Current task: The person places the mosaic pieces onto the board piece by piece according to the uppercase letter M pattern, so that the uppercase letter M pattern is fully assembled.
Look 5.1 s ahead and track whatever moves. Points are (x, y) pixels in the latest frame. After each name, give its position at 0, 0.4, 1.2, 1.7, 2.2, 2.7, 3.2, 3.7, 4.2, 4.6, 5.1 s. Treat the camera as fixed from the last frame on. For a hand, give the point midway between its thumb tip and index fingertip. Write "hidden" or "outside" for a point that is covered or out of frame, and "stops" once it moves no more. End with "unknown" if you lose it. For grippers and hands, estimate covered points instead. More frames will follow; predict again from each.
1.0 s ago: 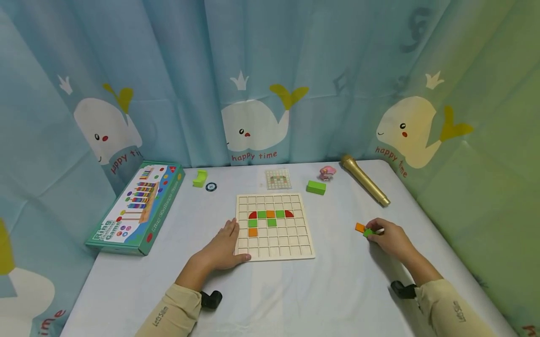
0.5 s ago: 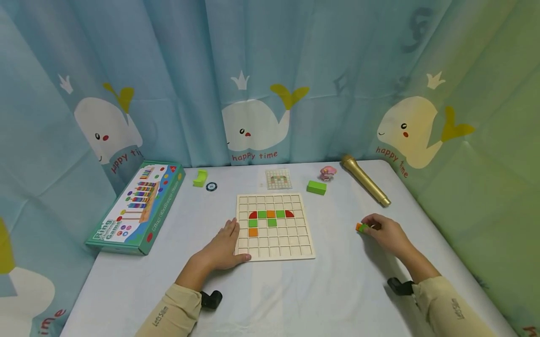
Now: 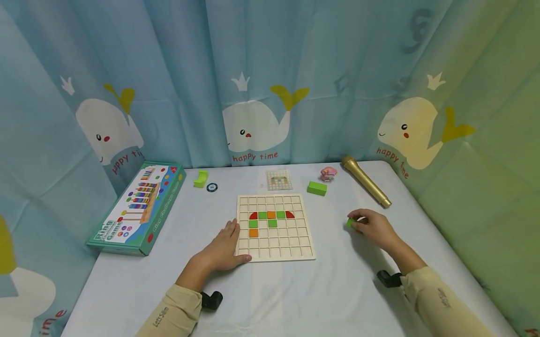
green square mosaic tile: (350, 223) (340, 218) (322, 216) (311, 217) (301, 220) (293, 222) stops
right hand: (362, 220) (351, 216) (334, 214) (323, 215) (313, 217) (306, 219) (303, 220) (303, 221) (326, 217) (347, 218) (359, 225)

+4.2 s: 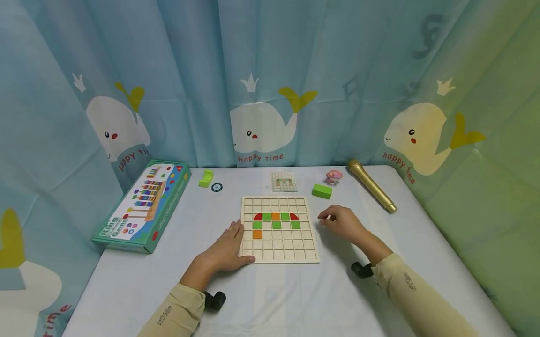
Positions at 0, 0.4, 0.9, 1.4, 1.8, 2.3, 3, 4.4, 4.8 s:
orange square mosaic tile: hidden hidden hidden (365, 232) (365, 232) (359, 230) (346, 227) (327, 230) (319, 230)
right hand: (330, 220) (352, 221) (364, 229) (372, 232) (373, 234) (370, 232) (359, 226) (340, 227) (330, 227)

